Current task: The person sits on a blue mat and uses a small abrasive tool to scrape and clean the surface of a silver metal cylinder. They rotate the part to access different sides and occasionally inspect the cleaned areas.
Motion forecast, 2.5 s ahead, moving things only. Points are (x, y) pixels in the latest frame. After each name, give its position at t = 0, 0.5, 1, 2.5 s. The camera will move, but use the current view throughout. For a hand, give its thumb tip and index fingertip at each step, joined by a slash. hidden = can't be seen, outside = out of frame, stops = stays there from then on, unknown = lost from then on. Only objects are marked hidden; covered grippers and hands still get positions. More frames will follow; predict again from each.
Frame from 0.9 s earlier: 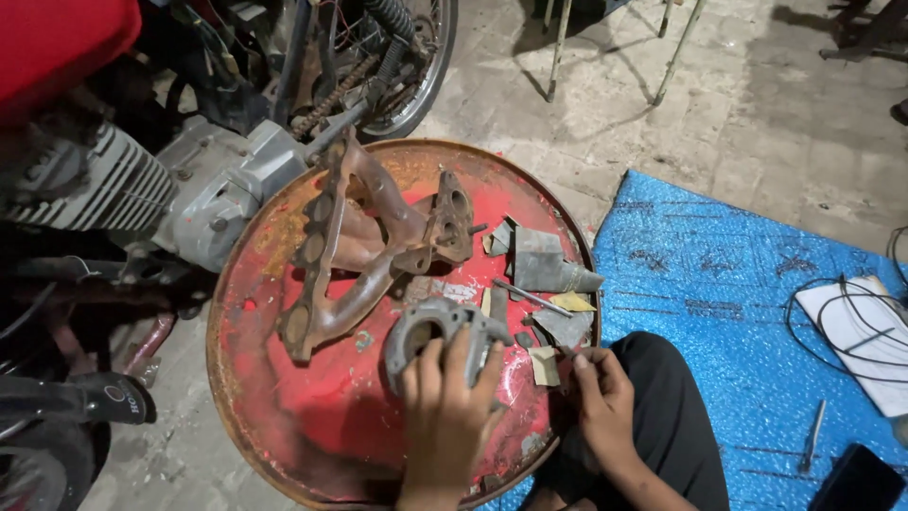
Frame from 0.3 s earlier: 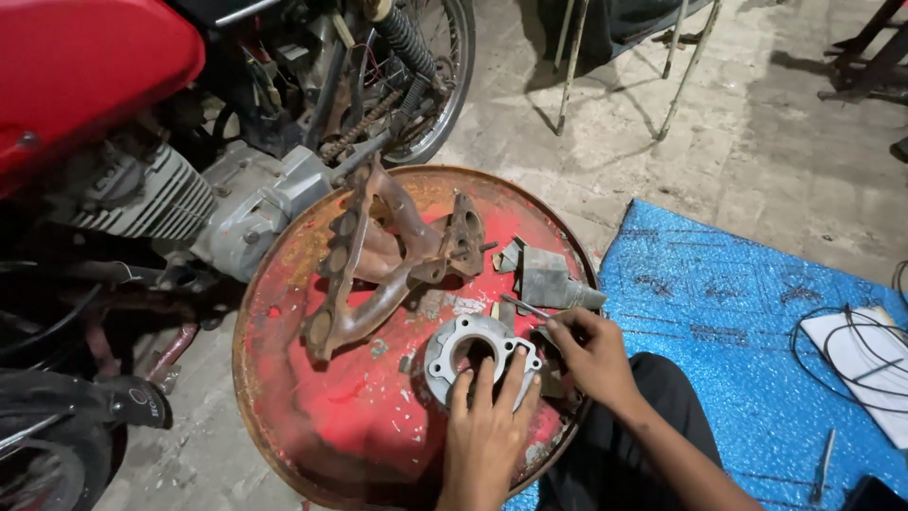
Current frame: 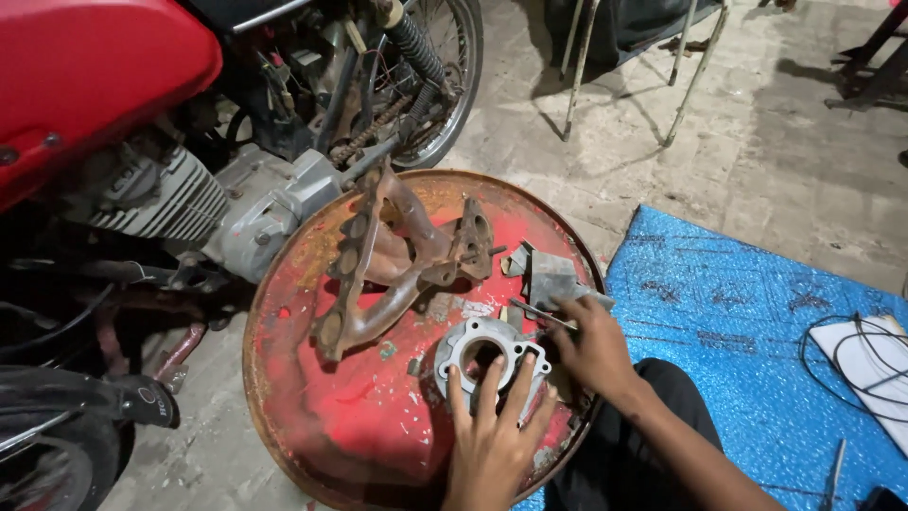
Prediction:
gray sandpaper sheet: (552, 277) (549, 276) (573, 289) (573, 448)
left hand: (540, 424)/(550, 390) (509, 446)/(511, 425) (518, 456)/(515, 442) (549, 468)/(545, 445)
right hand: (558, 329)/(556, 298) (561, 287)/(575, 272) (592, 318)/(588, 307) (572, 451)/(554, 445)

